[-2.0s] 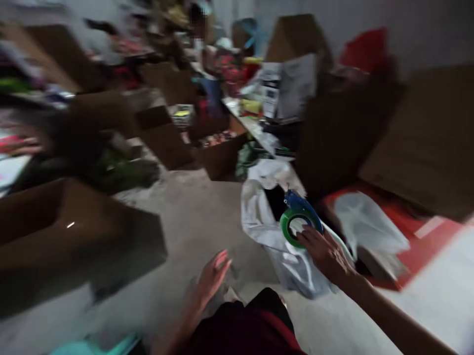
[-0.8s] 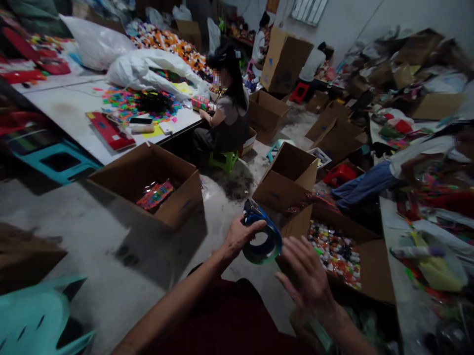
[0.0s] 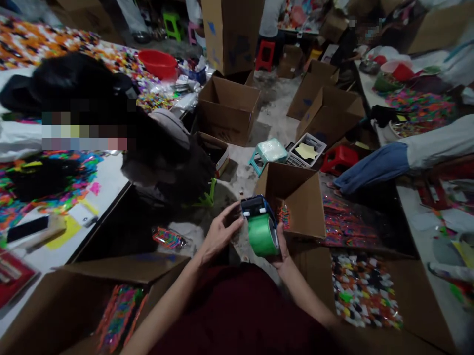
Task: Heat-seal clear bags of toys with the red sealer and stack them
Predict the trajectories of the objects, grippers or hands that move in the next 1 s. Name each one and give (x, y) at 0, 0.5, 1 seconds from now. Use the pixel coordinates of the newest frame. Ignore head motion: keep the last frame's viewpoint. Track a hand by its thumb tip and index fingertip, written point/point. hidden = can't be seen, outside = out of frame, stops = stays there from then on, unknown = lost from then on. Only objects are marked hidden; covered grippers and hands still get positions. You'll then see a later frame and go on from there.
blue tape dispenser with green roll: (261, 227) (243, 175) (267, 137)
left hand: (245, 220)/(241, 203) (237, 158)/(236, 145) (261, 119)/(262, 121)
right hand: (276, 224)/(255, 225) (255, 176)/(243, 178) (275, 143)/(264, 144)

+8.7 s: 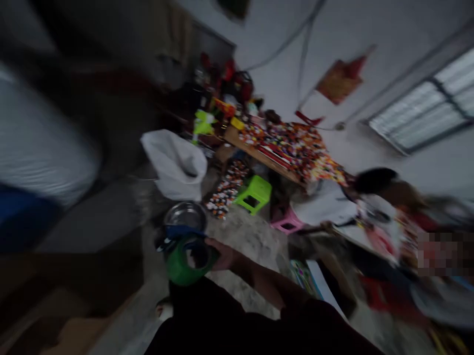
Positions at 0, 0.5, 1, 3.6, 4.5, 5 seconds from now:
blue tape dispenser with green roll: (185, 255) outside outside outside outside outside
plain brown cardboard box: (67, 314) (67, 314) outside outside outside outside
right hand: (213, 247)/(204, 258) outside outside outside outside outside

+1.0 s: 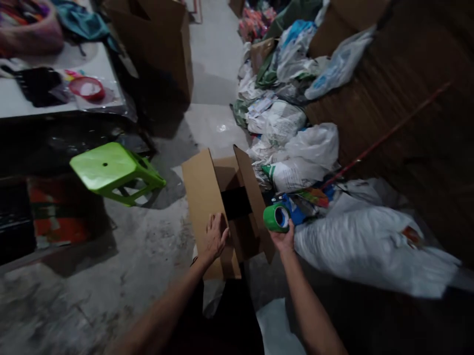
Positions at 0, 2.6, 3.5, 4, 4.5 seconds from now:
blue tape dispenser with green roll: (279, 214) (262, 196) (265, 196) (265, 195) (248, 189)
plain brown cardboard box: (227, 210) (214, 192) (217, 198) (216, 204) (214, 199)
left hand: (226, 228)/(218, 214) (206, 157)/(202, 155) (215, 167)/(209, 160) (206, 154)/(205, 152) (222, 174)/(227, 179)
right hand: (287, 219)/(279, 215) (269, 197)/(264, 201) (271, 198)/(267, 200) (271, 195)/(267, 198) (253, 189)/(254, 190)

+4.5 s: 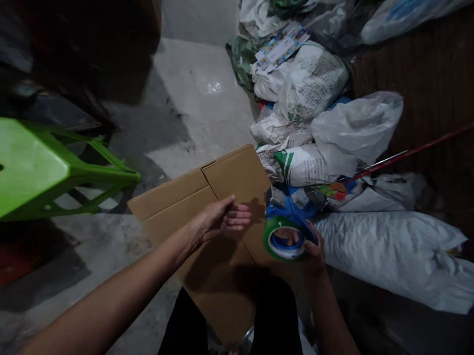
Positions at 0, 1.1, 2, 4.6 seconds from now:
blue tape dispenser with green roll: (287, 232) (230, 229) (218, 192) (247, 254)
plain brown cardboard box: (222, 242) (222, 242) (222, 242) (221, 221)
left hand: (236, 197)/(248, 210) (214, 194)/(210, 198) (192, 144)/(188, 148) (211, 155)/(199, 144)
right hand: (301, 239)/(295, 230) (233, 245)/(248, 225) (213, 209)/(230, 194) (246, 277)/(247, 247)

